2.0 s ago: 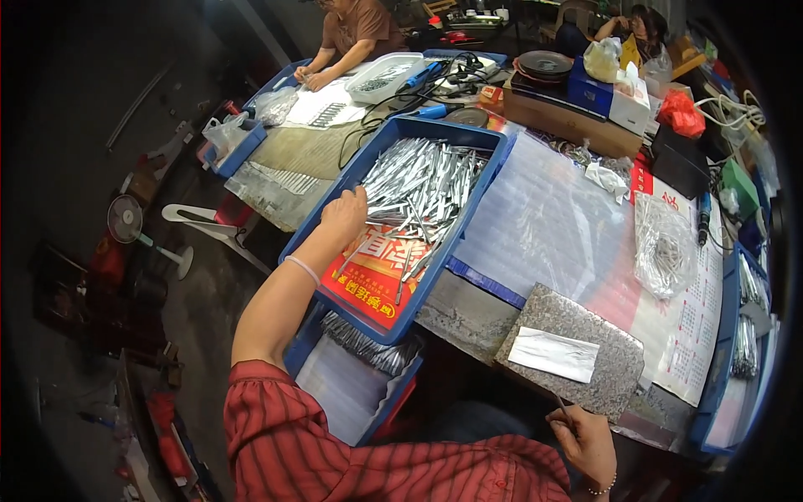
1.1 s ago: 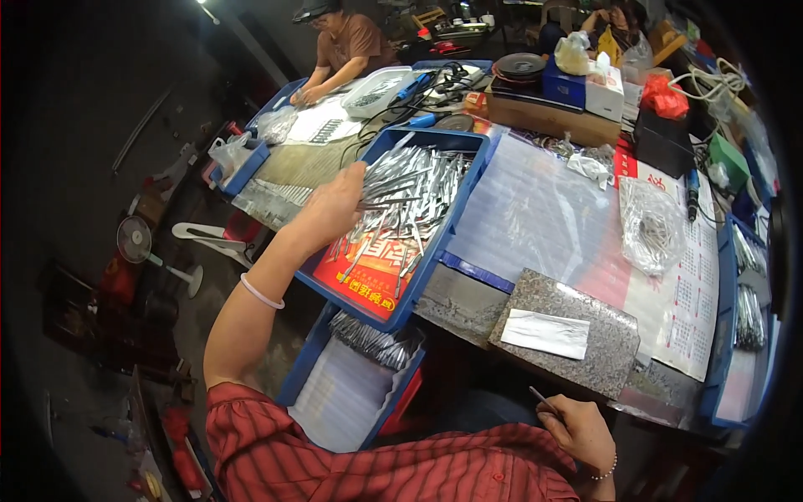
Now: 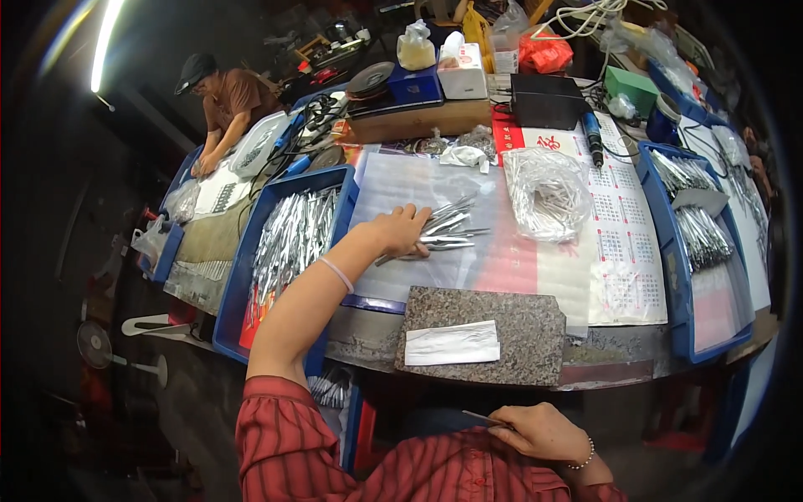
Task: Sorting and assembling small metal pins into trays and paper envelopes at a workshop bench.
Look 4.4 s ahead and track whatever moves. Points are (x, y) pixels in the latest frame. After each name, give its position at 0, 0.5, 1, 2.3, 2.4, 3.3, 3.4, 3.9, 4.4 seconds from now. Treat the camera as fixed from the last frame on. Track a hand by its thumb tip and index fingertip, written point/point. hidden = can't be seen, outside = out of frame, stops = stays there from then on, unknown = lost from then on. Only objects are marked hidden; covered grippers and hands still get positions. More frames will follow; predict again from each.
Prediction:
dark metal hand tool: (487, 420) (552, 351) (535, 373) (563, 179) (564, 179) (492, 434) (487, 439) (474, 444) (486, 446)
silver metal strip: hidden hidden (482, 408) (444, 419) (445, 420) (449, 403) (450, 403) (442, 401) (454, 402)
left hand: (424, 253)/(428, 213) (429, 299)/(430, 286) (457, 424)/(470, 413) (437, 405)/(449, 396) (437, 405)/(449, 396) (430, 385)/(452, 377) (430, 386)/(451, 378) (424, 385)/(442, 378) (442, 401)/(447, 389)
right hand: (493, 434)/(494, 423) (500, 384)/(504, 353) (507, 390)/(509, 393) (569, 202)/(571, 199) (570, 201)/(574, 199) (475, 423)/(460, 404) (474, 422)/(459, 405) (464, 424)/(451, 405) (479, 418)/(462, 401)

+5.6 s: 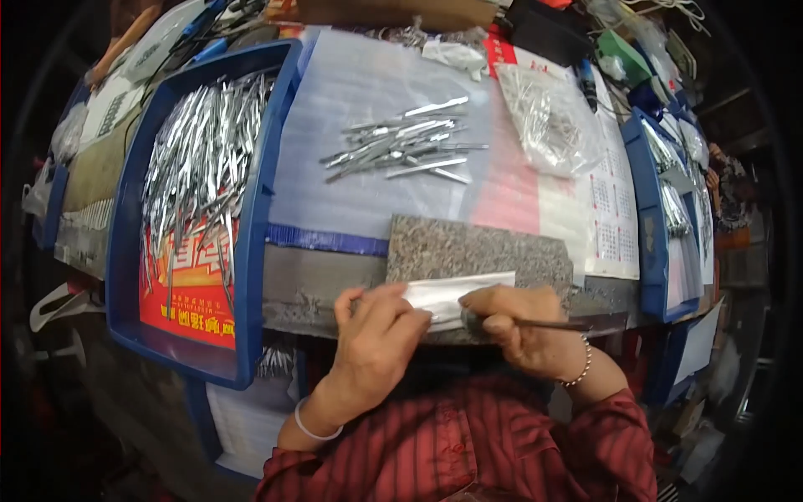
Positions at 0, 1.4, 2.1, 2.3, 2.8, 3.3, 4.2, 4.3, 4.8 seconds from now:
dark metal hand tool: (527, 324) (608, 337) (534, 332) (525, 331) (511, 344) (445, 380) (411, 400) (408, 404) (488, 359)
silver metal strip: (448, 320) (446, 334) (445, 384) (441, 385) (426, 386) (385, 409) hidden hidden hidden
left hand: (421, 327)/(429, 315) (393, 347)/(397, 343) (392, 402)/(394, 404) (386, 404)/(388, 406) (389, 401)/(397, 389) (357, 421)/(357, 414) (375, 293)/(384, 280) (375, 210)/(380, 196) (380, 192)/(377, 191)
right hand: (471, 325)/(475, 312) (586, 327)/(558, 309) (506, 342)/(474, 351) (500, 342)/(467, 355) (461, 371)/(454, 364) (417, 398)/(413, 392) (428, 417)/(424, 404) (431, 420)/(427, 408) (491, 380)/(481, 360)

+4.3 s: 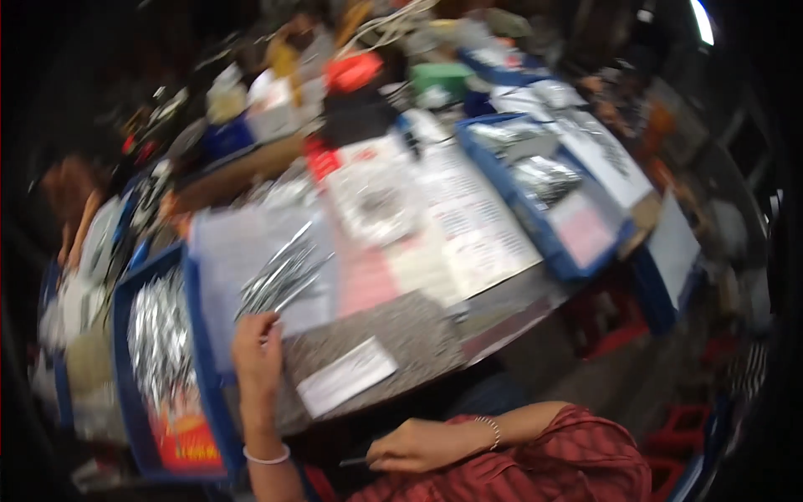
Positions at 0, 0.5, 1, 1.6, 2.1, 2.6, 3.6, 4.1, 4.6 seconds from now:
dark metal hand tool: (358, 462) (398, 408) (427, 363) (362, 203) (378, 178) (414, 167) (450, 437) (443, 445) (443, 460)
silver metal strip: hidden hidden (395, 428) (363, 439) (371, 444) (406, 437) (377, 424) (373, 422) (385, 430)
left hand: (279, 336)/(278, 326) (275, 324)/(272, 324) (385, 444)/(387, 441) (349, 439)/(352, 437) (357, 441)/(360, 437) (389, 435)/(391, 426) (359, 425)/(371, 408) (353, 422)/(365, 407) (371, 434)/(368, 421)
right hand: (380, 469)/(379, 461) (406, 423)/(394, 411) (408, 404)/(407, 406) (382, 214)/(382, 213) (399, 199)/(396, 199) (409, 186)/(408, 182) (416, 429)/(393, 418) (415, 432)/(389, 419) (417, 434)/(398, 425)

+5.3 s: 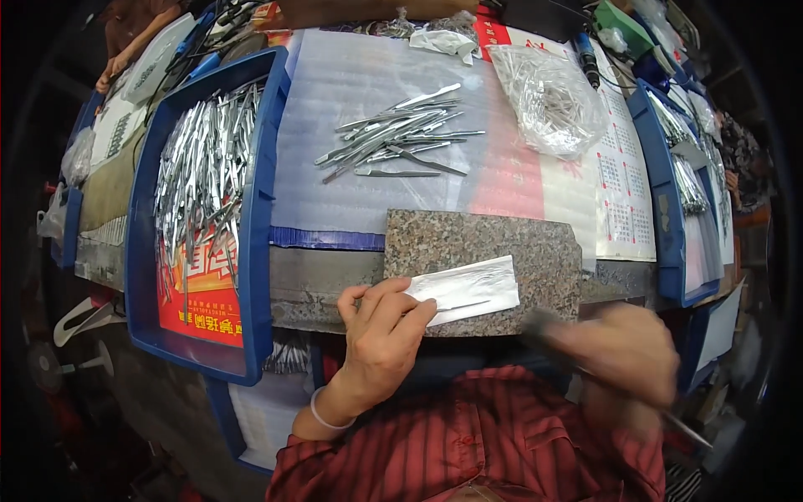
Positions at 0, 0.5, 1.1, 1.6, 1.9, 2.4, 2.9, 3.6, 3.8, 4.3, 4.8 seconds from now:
dark metal hand tool: (615, 383) (601, 375) (478, 336) (550, 320) (550, 301) (527, 275) (533, 295) (494, 327) (450, 370) (443, 378) (436, 378)
silver metal strip: (460, 306) (461, 306) (418, 315) (435, 307) (438, 305) (442, 300) (442, 353) (344, 374) (276, 360) hidden hidden
left hand: (426, 317)/(436, 305) (426, 321)/(437, 307) (397, 326)/(404, 310) (398, 319)/(401, 309) (396, 319)/(397, 313) (392, 313)/(394, 308) (391, 367)/(390, 367) (329, 397)/(328, 390) (277, 371)/(275, 368) (302, 352)/(293, 344) (300, 371)/(298, 368)
right hand: (543, 349)/(544, 310) (514, 340)/(512, 300) (412, 331)/(435, 320) (486, 326)/(478, 288) (504, 301)/(500, 295) (522, 294)/(512, 281) (495, 335)/(489, 316) (464, 357)/(448, 348) (433, 387)/(423, 379) (434, 397)/(429, 385) (433, 396)/(427, 384)

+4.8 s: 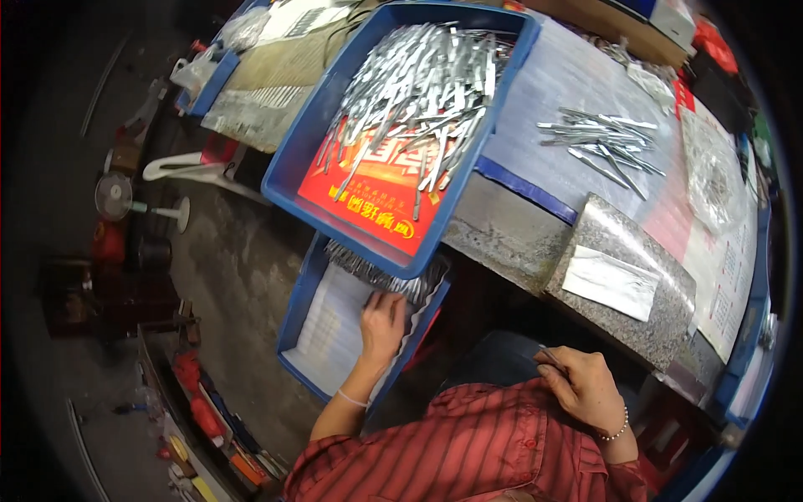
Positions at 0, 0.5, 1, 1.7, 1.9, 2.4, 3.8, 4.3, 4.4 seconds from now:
dark metal hand tool: (552, 359) (539, 359) (522, 367) (521, 362) (517, 362) (514, 367) (686, 175) (739, 202) (760, 227)
silver metal strip: hidden hidden hidden hidden hidden hidden (587, 339) (590, 361) (599, 358)
left hand: (404, 303)/(403, 300) (417, 318)/(422, 309) (415, 313)/(413, 308) (428, 312)/(428, 304) (418, 309)/(418, 303) (414, 309)/(415, 304) (570, 327)/(580, 314) (585, 337)/(598, 333) (596, 329)/(609, 325)
right hand: (541, 374)/(540, 362) (531, 374)/(531, 360) (523, 381)/(524, 369) (518, 378)/(519, 364) (514, 376)/(515, 363) (513, 384)/(513, 369) (702, 204)/(695, 197) (732, 204)/(733, 203) (734, 230)/(735, 228)

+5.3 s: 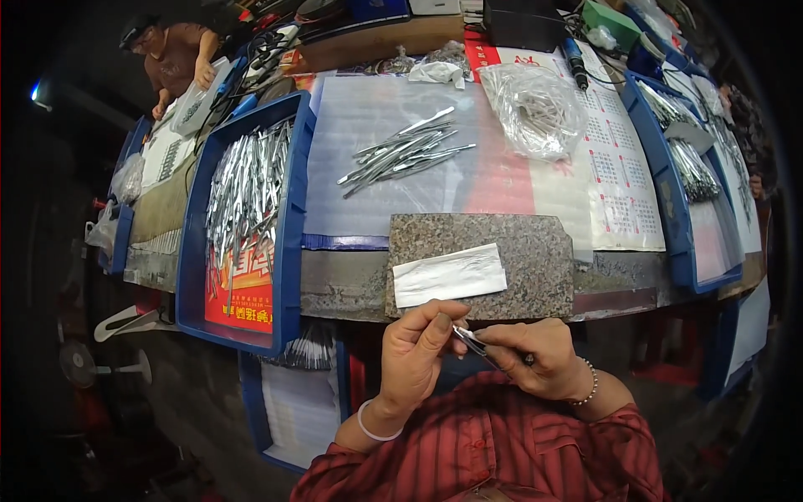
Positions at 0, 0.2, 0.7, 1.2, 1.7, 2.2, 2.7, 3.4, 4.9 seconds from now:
dark metal hand tool: (528, 359) (518, 370) (499, 394) (502, 284) (560, 301) (555, 300) (487, 344) (517, 287) (454, 352)
silver metal strip: (468, 338) (464, 336) (459, 339) (459, 290) (467, 293) (463, 292) (430, 299) (443, 295) (333, 364)
left hand: (440, 320)/(461, 306) (441, 320)/(462, 307) (448, 328)/(459, 321) (427, 300)/(427, 292) (435, 303)/(436, 293) (433, 305)/(435, 294) (407, 310)/(410, 295) (413, 304)/(413, 295) (326, 380)/(326, 377)
right hand: (489, 350)/(480, 336) (481, 352)/(474, 335) (481, 364)/(471, 346) (507, 304)/(502, 282) (532, 309)/(520, 280) (523, 298)/(507, 271) (428, 324)/(434, 301) (482, 288)/(486, 282) (432, 371)/(425, 357)

